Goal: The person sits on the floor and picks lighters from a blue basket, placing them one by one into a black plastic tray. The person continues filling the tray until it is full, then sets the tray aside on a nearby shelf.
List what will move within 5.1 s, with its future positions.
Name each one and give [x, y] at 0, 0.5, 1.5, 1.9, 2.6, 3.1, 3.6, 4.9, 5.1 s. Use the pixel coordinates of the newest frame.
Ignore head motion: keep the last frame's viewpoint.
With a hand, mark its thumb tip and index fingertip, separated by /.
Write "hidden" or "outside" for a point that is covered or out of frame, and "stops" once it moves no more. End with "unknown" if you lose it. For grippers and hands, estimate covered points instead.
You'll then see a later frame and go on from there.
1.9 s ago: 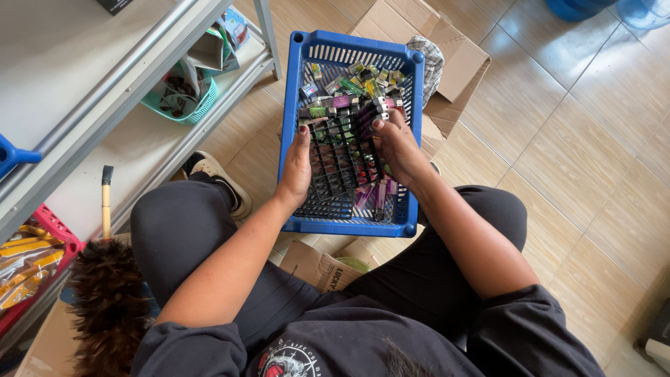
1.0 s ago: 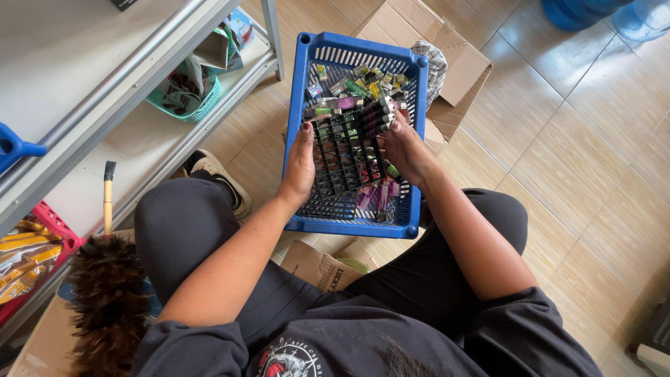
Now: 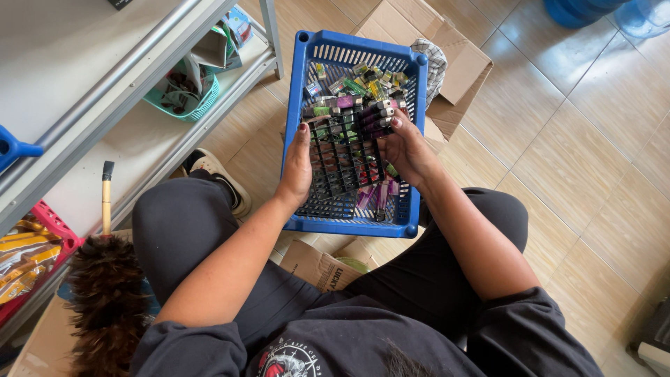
black plastic grid tray: [343, 153] [343, 152] [337, 147] [299, 120] [305, 123] [319, 131] [337, 145] stops
purple lighter: hidden hidden hidden [383, 105] [381, 104] [383, 102] [377, 127] [369, 126] [368, 128]
left hand: [302, 128]/[318, 128] [303, 126]/[316, 134] [292, 122]/[318, 116] [236, 100]/[268, 90] [245, 104]/[275, 92] [264, 108]/[295, 99] [291, 115]/[320, 117] [291, 119]/[310, 113] [290, 119]/[308, 112]
right hand: [395, 119]/[373, 108] [393, 120]/[371, 106] [398, 106]/[374, 98] [389, 149]/[390, 143] [396, 122]/[392, 90] [398, 108]/[399, 98] [384, 133]/[386, 114] [386, 121]/[372, 114] [384, 120]/[362, 129]

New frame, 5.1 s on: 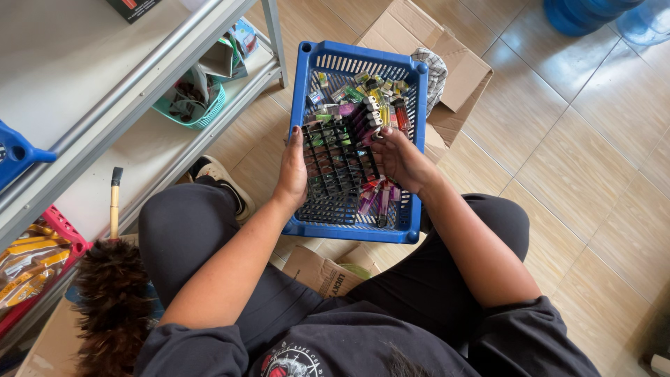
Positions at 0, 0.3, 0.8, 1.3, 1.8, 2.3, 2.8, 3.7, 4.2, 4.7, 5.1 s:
black plastic grid tray: [338, 155] [338, 155] [338, 154] [285, 121] [295, 126] [320, 143] [330, 149] [335, 150] [338, 152] stops
purple lighter: [371, 137] [370, 138] [368, 136] [308, 88] [317, 93] [347, 115] [360, 125] [366, 130] hidden hidden hidden
purple lighter: [343, 109] [343, 109] [343, 109] [343, 109] [349, 113] [379, 116] [378, 133] [371, 135] stops
left hand: [294, 129]/[311, 122] [295, 131]/[312, 123] [296, 131]/[314, 123] [228, 109]/[247, 95] [232, 109]/[250, 96] [265, 120]/[294, 110] [281, 123]/[315, 123] [287, 126]/[317, 123] [291, 131]/[310, 121] stops
right hand: [386, 130]/[365, 139] [385, 129]/[365, 141] [379, 130]/[366, 138] [420, 102]/[413, 92] [362, 127]/[351, 110] [401, 116]/[401, 106] [387, 134]/[389, 121] [388, 131]/[382, 117] [384, 132]/[364, 139] stops

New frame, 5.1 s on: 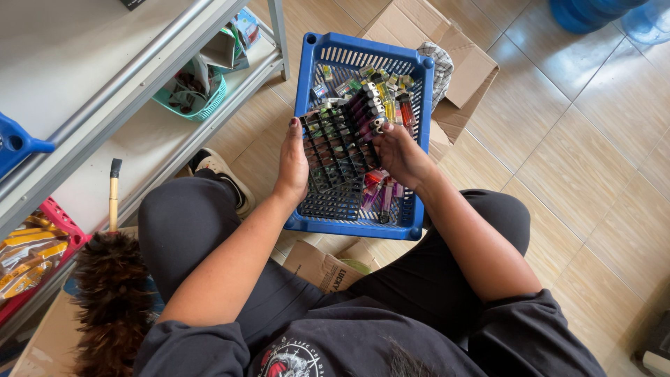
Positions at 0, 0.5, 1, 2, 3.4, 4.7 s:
right hand: [387, 125]/[367, 130] [390, 121]/[388, 114] [394, 124]/[392, 118] [389, 125]/[368, 132] [383, 131]/[387, 115] [364, 137]/[381, 122]

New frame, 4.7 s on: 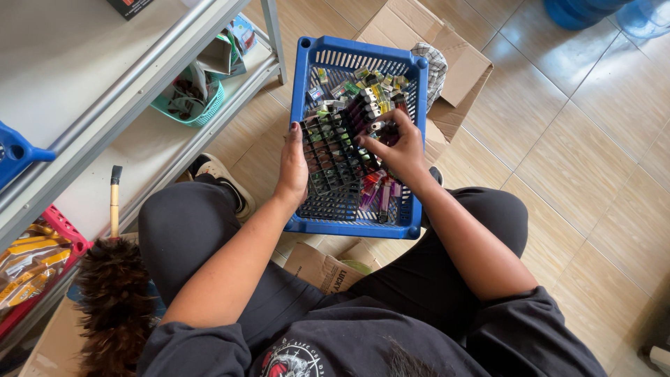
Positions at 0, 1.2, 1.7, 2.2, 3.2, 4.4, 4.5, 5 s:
bunch of purple lighters: hidden [415, 119] [415, 125] [400, 137] [402, 134] [394, 149] [391, 153] [387, 154]
left hand: [293, 127]/[305, 118] [286, 122]/[312, 120] [289, 122]/[317, 121] [294, 123]/[318, 122] [295, 122]/[321, 123] [293, 124]/[311, 119] [293, 125]/[312, 122] [294, 126]/[305, 118]
right hand: [361, 139]/[378, 123] [406, 110]/[399, 100] [393, 123]/[396, 108] [384, 131]/[377, 115] [381, 128]/[386, 115] [388, 117]/[375, 124] [388, 117]/[376, 129] [385, 118]/[371, 135]

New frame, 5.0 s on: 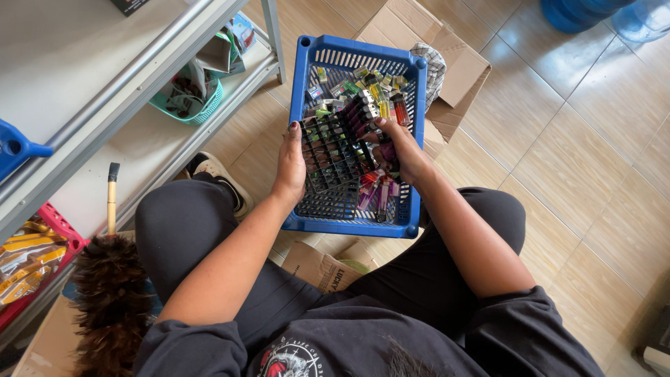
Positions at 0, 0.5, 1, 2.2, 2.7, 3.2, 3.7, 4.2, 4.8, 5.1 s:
black plastic grid tray: [336, 149] [334, 152] [334, 152] [333, 148] [300, 131] [304, 139] [294, 130] [331, 153] [338, 161] [334, 159]
black plastic grid tray: [328, 202] [328, 202] [328, 202] [328, 202] [328, 202] [328, 202] [349, 176] [403, 89] [376, 93] [356, 102]
bunch of purple lighters: [385, 154] [383, 153] [380, 155] [374, 145] [365, 157] [357, 171] [385, 162] [443, 125] [427, 125] [413, 130]
left hand: [293, 126]/[303, 119] [292, 127]/[304, 120] [293, 127]/[307, 120] [297, 125]/[311, 122] [250, 116]/[265, 107] [253, 118]/[272, 112] [237, 115]/[257, 106] [277, 127]/[297, 128] [305, 148]/[305, 141] [309, 146]/[305, 130]
right hand: [383, 119]/[369, 135] [383, 117]/[370, 138] [376, 129]/[370, 141] [360, 144]/[369, 131] [362, 171]/[364, 156] [353, 189]/[357, 173] [380, 177]/[384, 163] [425, 124]/[437, 114] [408, 126]/[417, 113] [394, 132]/[403, 120]

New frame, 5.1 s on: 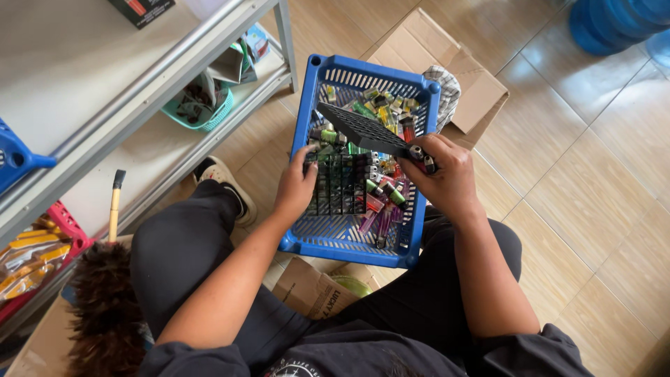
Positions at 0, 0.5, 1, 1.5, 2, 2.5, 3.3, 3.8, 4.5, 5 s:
black plastic grid tray: [337, 184] [331, 207] stops
black plastic grid tray: [362, 129] [346, 140] [324, 149] [338, 183] [349, 194] [327, 171] [297, 148] [317, 148] stops
bunch of purple lighters: [422, 158] [394, 183] [369, 193] [441, 146] [416, 162] [416, 149] [383, 173] [384, 161] [368, 169] [370, 174]
dark red lighter: hidden hidden hidden [412, 161] [394, 159] [367, 128] [324, 95] [336, 98] [326, 86] [331, 94]
left hand: [315, 162]/[312, 146] [312, 168]/[307, 164] [295, 145]/[304, 136] [314, 167]/[322, 154] [326, 171]/[336, 160] [303, 155]/[309, 152] [267, 139]/[272, 132] [289, 143]/[292, 136] stops
right hand: [402, 159]/[412, 147] [387, 181]/[386, 168] [359, 197]/[359, 178] [427, 141]/[425, 136] [389, 160]/[396, 148] [384, 147]/[398, 117] [372, 176]/[380, 165] [375, 164]/[376, 153] [363, 167]/[366, 158] [359, 174]/[363, 165]

